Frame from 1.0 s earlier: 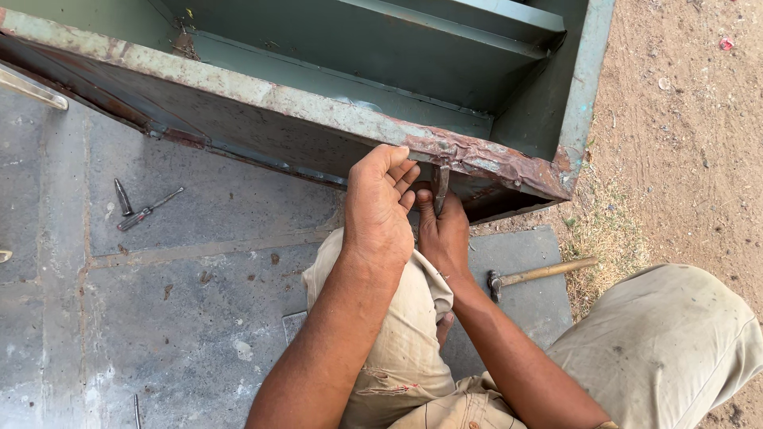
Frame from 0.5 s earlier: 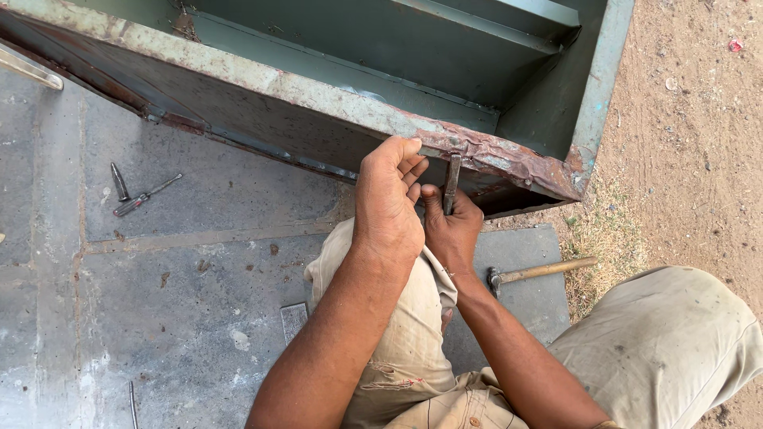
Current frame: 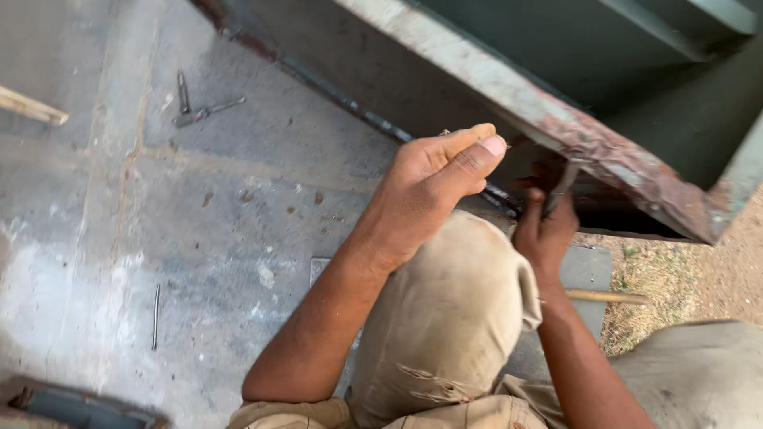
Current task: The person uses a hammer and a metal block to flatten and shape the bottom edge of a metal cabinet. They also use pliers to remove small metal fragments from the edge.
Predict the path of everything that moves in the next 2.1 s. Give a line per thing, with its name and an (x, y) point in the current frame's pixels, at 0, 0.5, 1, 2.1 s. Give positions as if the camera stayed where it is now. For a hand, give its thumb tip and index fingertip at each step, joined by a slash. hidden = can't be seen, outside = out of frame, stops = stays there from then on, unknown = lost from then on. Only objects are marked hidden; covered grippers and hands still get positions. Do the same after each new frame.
flat rectangular metal block: (318, 272) (326, 271) (436, 185) (493, 163)
left hand: (461, 148)/(472, 138) (347, 278)/(319, 252) (401, 153)/(401, 148) (524, 118)/(561, 133)
right hand: (534, 185)/(532, 175) (504, 279)/(505, 277) (515, 286)/(515, 282) (560, 292)/(557, 276)

